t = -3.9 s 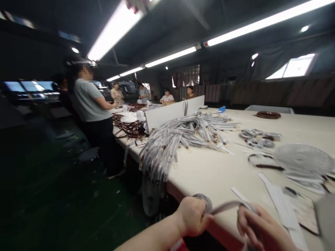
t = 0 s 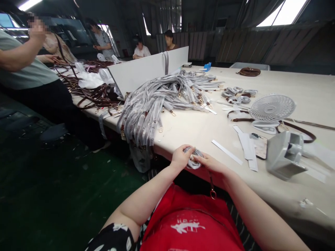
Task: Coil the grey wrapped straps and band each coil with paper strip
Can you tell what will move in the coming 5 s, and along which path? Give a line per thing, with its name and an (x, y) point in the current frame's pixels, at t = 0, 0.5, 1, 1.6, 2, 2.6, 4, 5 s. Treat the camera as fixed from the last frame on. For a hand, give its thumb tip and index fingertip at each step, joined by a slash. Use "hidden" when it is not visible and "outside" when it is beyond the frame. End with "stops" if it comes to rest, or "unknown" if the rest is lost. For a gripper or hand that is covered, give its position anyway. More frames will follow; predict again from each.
grey wrapped strap with gold clasps: (194, 158) (196, 189) (193, 203) (190, 204) (190, 202) (191, 203) (191, 207) (195, 205)
white paper strip: (227, 152) (227, 152) (226, 149) (219, 146) (202, 196) (199, 197) (194, 197) (196, 188)
left hand: (194, 148)/(193, 149) (196, 177)/(199, 178) (194, 188)/(189, 194) (192, 185)/(193, 192) (195, 182)/(196, 192) (198, 184)/(199, 193) (197, 189)/(197, 196) (197, 192)/(197, 199)
right hand: (193, 156)/(189, 156) (196, 187)/(195, 184) (226, 150)/(225, 152) (223, 152)/(221, 155) (202, 196)/(204, 199) (205, 195)/(209, 200) (198, 198)/(199, 200) (192, 186)/(198, 190)

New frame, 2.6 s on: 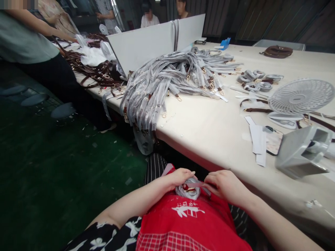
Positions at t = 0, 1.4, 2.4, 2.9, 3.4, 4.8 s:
grey wrapped strap with gold clasps: (188, 188) (188, 192) (192, 191) (190, 182) (193, 186) (202, 162)
white paper strip: (198, 185) (193, 184) (197, 176) (198, 166) (200, 169) (210, 157)
left hand: (198, 172)/(197, 180) (196, 176)/(195, 182) (196, 179)/(195, 186) (197, 166)/(194, 171) (201, 174)/(196, 167) (207, 153)/(204, 152)
right hand: (204, 184)/(208, 188) (196, 185)/(197, 187) (192, 173)/(197, 177) (197, 163)/(198, 170) (197, 171)/(203, 173) outside/(320, 163)

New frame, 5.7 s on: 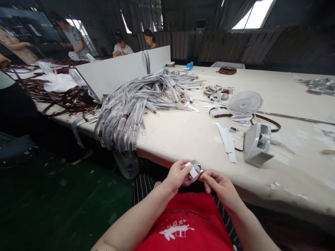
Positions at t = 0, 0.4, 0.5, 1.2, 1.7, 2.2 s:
white paper strip: (192, 170) (190, 170) (189, 168) (186, 166) (185, 166) (186, 163)
right hand: (204, 174)/(202, 181) (193, 175)/(197, 184) (190, 176)/(195, 186) (192, 174)/(191, 180) (187, 172)/(191, 181) (189, 172)/(192, 184)

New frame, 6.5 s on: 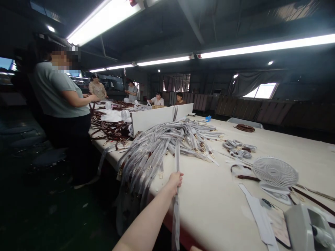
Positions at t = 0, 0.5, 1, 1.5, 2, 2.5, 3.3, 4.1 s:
grey wrapped strap with gold clasps: (177, 185) (197, 218) (197, 223) outside outside outside (212, 249) outside
left hand: (181, 171)/(185, 177) (197, 224)/(202, 225) (203, 234)/(204, 247) (195, 225)/(199, 239) outside outside (204, 212)/(207, 205) outside

